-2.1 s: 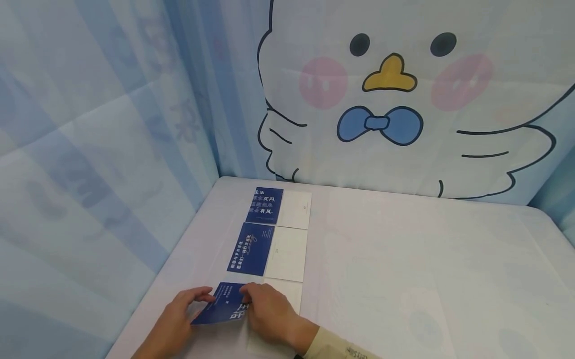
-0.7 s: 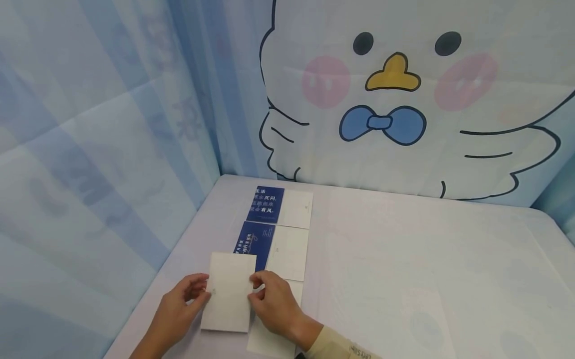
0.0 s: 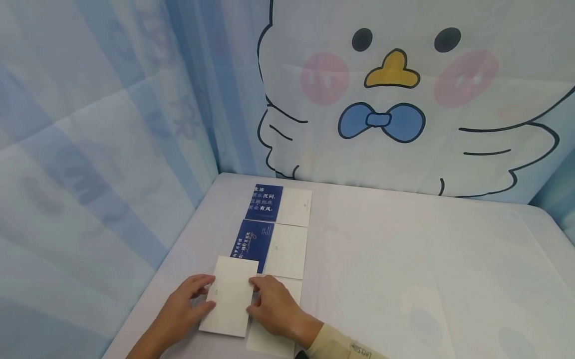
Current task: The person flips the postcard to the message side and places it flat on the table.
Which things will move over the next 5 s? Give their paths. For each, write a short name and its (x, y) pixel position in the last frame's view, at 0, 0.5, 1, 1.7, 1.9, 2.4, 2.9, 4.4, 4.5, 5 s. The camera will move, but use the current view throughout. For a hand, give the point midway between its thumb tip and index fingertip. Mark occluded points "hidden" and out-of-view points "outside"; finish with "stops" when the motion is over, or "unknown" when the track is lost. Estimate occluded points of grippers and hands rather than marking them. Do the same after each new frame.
left hand: (218, 289) (219, 295) (218, 298) (219, 300) (220, 300) (221, 300) (221, 301) (236, 246) (237, 246) (243, 244)
right hand: (251, 293) (251, 298) (251, 300) (252, 302) (251, 302) (249, 303) (249, 303) (270, 245) (268, 244) (263, 248)

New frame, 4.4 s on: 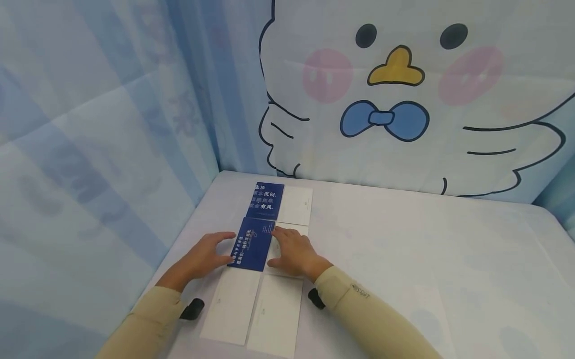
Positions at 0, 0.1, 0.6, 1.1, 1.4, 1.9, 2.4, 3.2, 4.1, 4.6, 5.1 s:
blue and white postcard: (252, 243) (252, 243) (252, 243) (251, 242) (252, 239) (253, 236) (251, 234) (248, 234) (249, 224) (252, 229) (253, 235)
left hand: (237, 245) (237, 245) (244, 243) (246, 244) (247, 245) (243, 243) (233, 236) (229, 229) (234, 222) (239, 225) (242, 231)
right hand: (271, 244) (269, 243) (264, 247) (263, 252) (263, 246) (264, 243) (267, 236) (267, 231) (270, 222) (267, 227) (271, 234)

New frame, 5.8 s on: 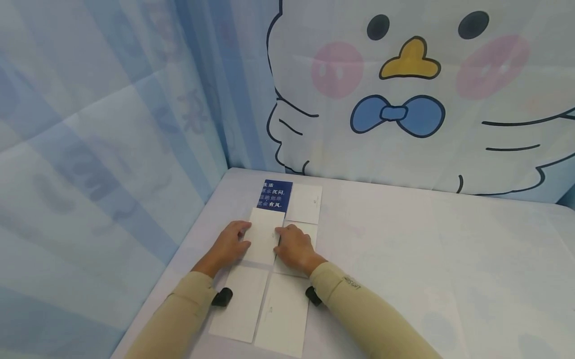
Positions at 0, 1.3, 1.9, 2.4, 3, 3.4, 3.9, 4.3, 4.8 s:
left hand: (252, 232) (250, 236) (251, 238) (252, 237) (252, 238) (251, 226) (265, 201) (268, 202) (270, 206)
right hand: (278, 237) (276, 242) (276, 243) (276, 243) (276, 243) (278, 232) (289, 207) (284, 205) (282, 208)

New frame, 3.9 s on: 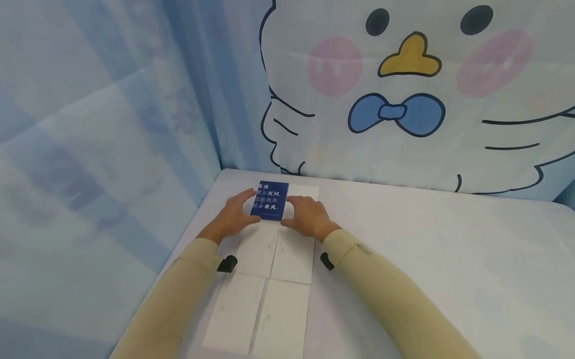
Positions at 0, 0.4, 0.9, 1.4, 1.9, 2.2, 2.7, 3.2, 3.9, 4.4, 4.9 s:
blue and white postcard: (270, 200) (270, 200) (270, 200) (270, 200) (270, 199) (269, 199) (269, 196) (266, 198) (264, 187) (266, 188) (267, 193)
left hand: (260, 203) (263, 204) (265, 208) (265, 208) (264, 207) (264, 208) (260, 204) (252, 194) (250, 183) (254, 187) (257, 193)
right hand: (286, 209) (280, 208) (278, 210) (278, 209) (278, 209) (278, 207) (280, 205) (280, 195) (283, 187) (280, 188) (282, 199)

